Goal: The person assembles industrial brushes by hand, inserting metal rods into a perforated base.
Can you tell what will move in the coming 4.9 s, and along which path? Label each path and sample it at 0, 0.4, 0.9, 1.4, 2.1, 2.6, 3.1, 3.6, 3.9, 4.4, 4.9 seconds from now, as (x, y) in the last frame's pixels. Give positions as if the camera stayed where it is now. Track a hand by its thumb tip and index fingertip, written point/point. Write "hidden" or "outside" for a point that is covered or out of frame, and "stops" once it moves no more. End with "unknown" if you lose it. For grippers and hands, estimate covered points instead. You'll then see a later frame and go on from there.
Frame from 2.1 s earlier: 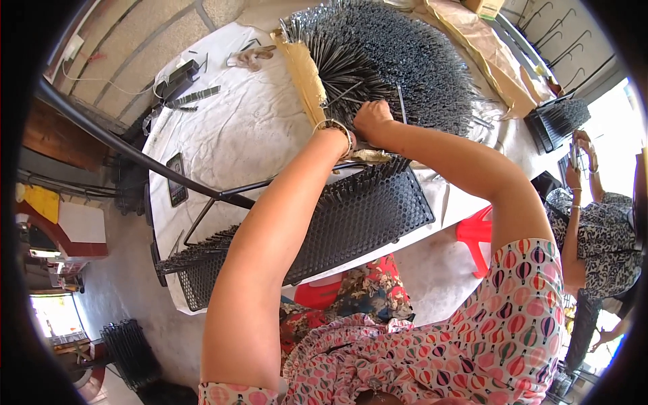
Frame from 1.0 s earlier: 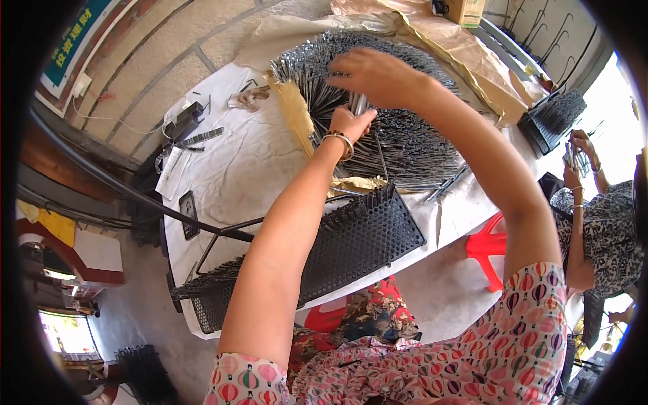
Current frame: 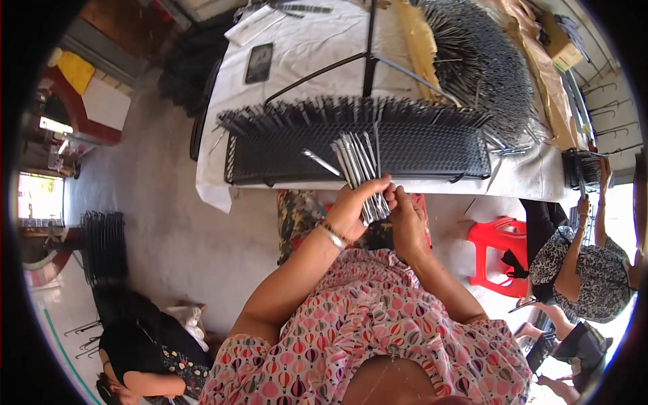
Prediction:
bundle of metal rods: (362, 174) (332, 187) (309, 188) (282, 187) (291, 187) (295, 185) (297, 186) (290, 185) (282, 185) stops
few thin metal rods: hidden hidden (329, 177) (306, 162) (228, 126) (230, 127) hidden hidden hidden hidden hidden
single thin metal rod: (323, 163) (300, 179) (277, 185) (255, 194) (265, 177) (273, 172) (275, 169) (264, 176) hidden hidden hidden
left hand: (381, 181)/(385, 183) (347, 195)/(350, 192) (325, 199)/(331, 193) (297, 191)/(302, 187) (304, 203)/(306, 202) (306, 205)/(308, 201) (311, 205)/(309, 197) (303, 208)/(301, 194) (297, 204)/(300, 195) (299, 201)/(303, 192) (298, 198)/(301, 189)
right hand: (402, 189)/(385, 186) (381, 192)/(370, 193) (324, 158)/(329, 169) (300, 139)/(302, 136) (225, 120)/(232, 113) (228, 120)/(234, 113) (223, 125)/(221, 117) (246, 156)/(245, 146) (234, 105)/(232, 95) (233, 125)/(227, 117) (298, 128)/(296, 123)

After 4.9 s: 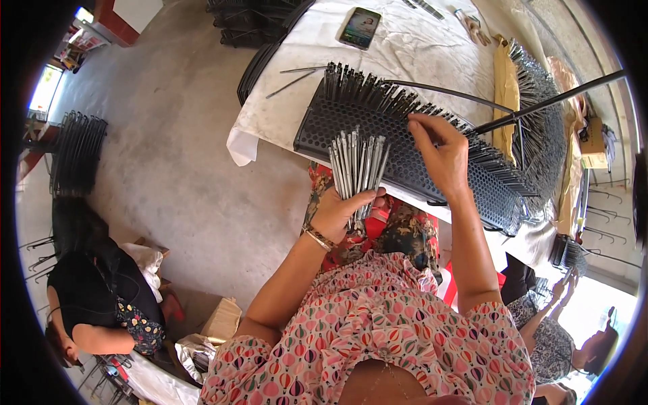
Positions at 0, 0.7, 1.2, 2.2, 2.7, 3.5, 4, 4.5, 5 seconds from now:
few thin metal rods: hidden hidden hidden hidden (385, 158) (366, 82) (366, 82) hidden hidden
right hand: (415, 127)/(413, 120) (388, 163)/(390, 147) (389, 162)/(389, 148) (396, 154)/(392, 148) (395, 129)/(393, 125) (368, 73)/(377, 59) (369, 73)/(378, 59) (354, 83)/(351, 69) (353, 83)/(344, 66)

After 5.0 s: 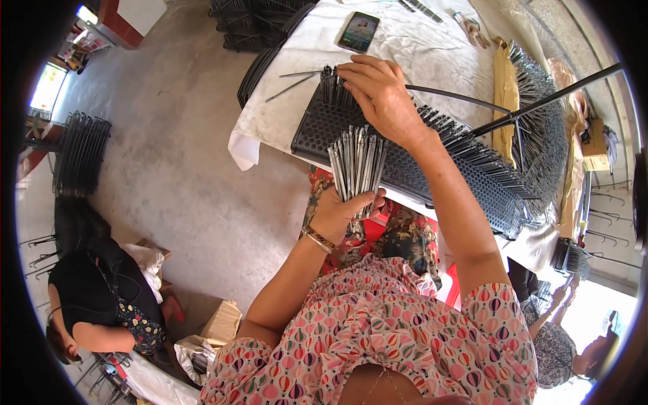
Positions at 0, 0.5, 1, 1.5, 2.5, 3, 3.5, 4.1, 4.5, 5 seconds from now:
few thin metal rods: hidden hidden hidden hidden hidden (395, 126) (385, 95) hidden hidden hidden
right hand: (350, 87)/(341, 71) (352, 84)/(346, 69) (391, 118)/(399, 108) (393, 76)/(399, 64) (387, 218)/(379, 203) (418, 125)/(422, 112) (390, 86)/(396, 75) (395, 114)/(395, 97) (404, 173)/(408, 156) (400, 151)/(397, 148)

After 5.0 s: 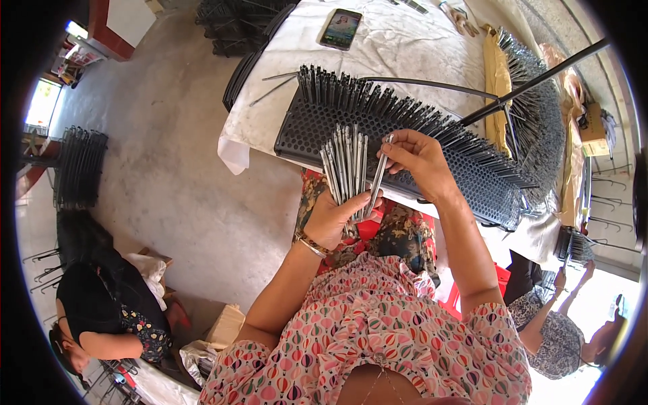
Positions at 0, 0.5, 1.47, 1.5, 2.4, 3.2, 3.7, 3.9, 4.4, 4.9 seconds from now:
bundle of metal rods: (346, 172) (352, 171) (349, 170) (349, 170) (359, 170) (363, 172) (356, 171) stops
few thin metal rods: (379, 174) (383, 99) hidden hidden hidden hidden hidden hidden hidden hidden
few thin metal rods: hidden hidden hidden hidden hidden hidden (407, 129) (396, 99) (394, 97) hidden
right hand: (387, 146)/(384, 144) (394, 83)/(401, 72) (371, 101)/(369, 87) (375, 100)/(373, 86) (391, 157)/(390, 141) (396, 153)/(397, 146) (427, 109)/(426, 97) (411, 88)/(413, 75) (403, 88)/(406, 75) (386, 106)/(386, 91)

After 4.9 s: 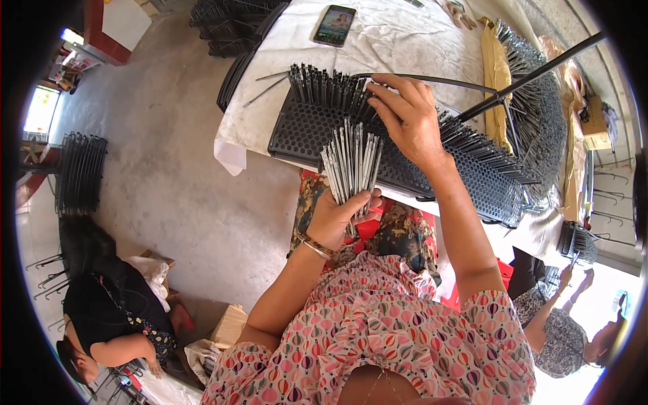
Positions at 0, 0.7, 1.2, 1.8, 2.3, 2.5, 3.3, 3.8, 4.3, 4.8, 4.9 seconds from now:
bundle of metal rods: (351, 168) (351, 169) (352, 167) (347, 166) (358, 173) (360, 173) (356, 174) (357, 173) (361, 170) stops
few thin metal rods: hidden (380, 176) (379, 174) (398, 152) (398, 105) (399, 106) (393, 105) hidden hidden hidden hidden
few thin metal rods: hidden hidden hidden hidden hidden hidden hidden hidden (386, 174) (409, 112) (407, 113)
right hand: (379, 103)/(378, 87) (390, 150)/(388, 145) (387, 151)/(387, 145) (416, 127)/(417, 119) (415, 94)/(422, 83) (416, 96)/(423, 86) (403, 100)/(411, 86) (391, 111)/(390, 98) (388, 156)/(392, 149) (416, 104)/(428, 95) (412, 108)/(424, 97)

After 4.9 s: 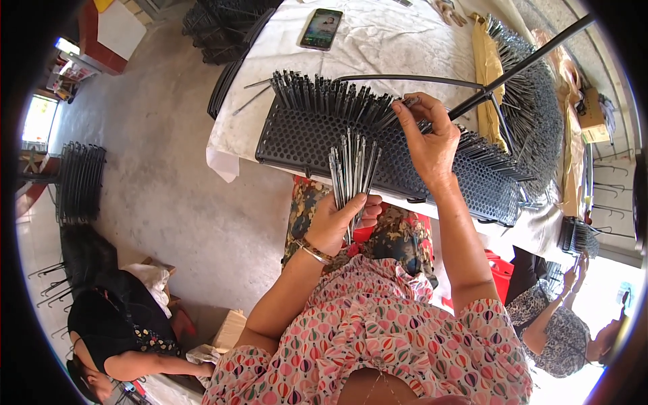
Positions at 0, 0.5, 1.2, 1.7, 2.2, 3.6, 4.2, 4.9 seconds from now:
few thin metal rods: hidden hidden hidden (407, 137) (418, 112) hidden hidden hidden
few thin metal rods: hidden hidden hidden hidden hidden (386, 185) (401, 179) (421, 117)
left hand: (363, 195)/(369, 193) (361, 195)/(369, 193) (365, 199)/(372, 194) (372, 201)/(377, 193) (371, 200)/(378, 196) (376, 200)/(384, 193) (371, 196)/(378, 191) (370, 195)/(380, 191)
right hand: (397, 109)/(409, 97) (406, 105)/(419, 94) (392, 122)/(398, 108) (420, 118)/(422, 109) (422, 105)/(429, 89) (399, 156)/(401, 141) (406, 153)/(406, 136) (430, 109)/(442, 94)

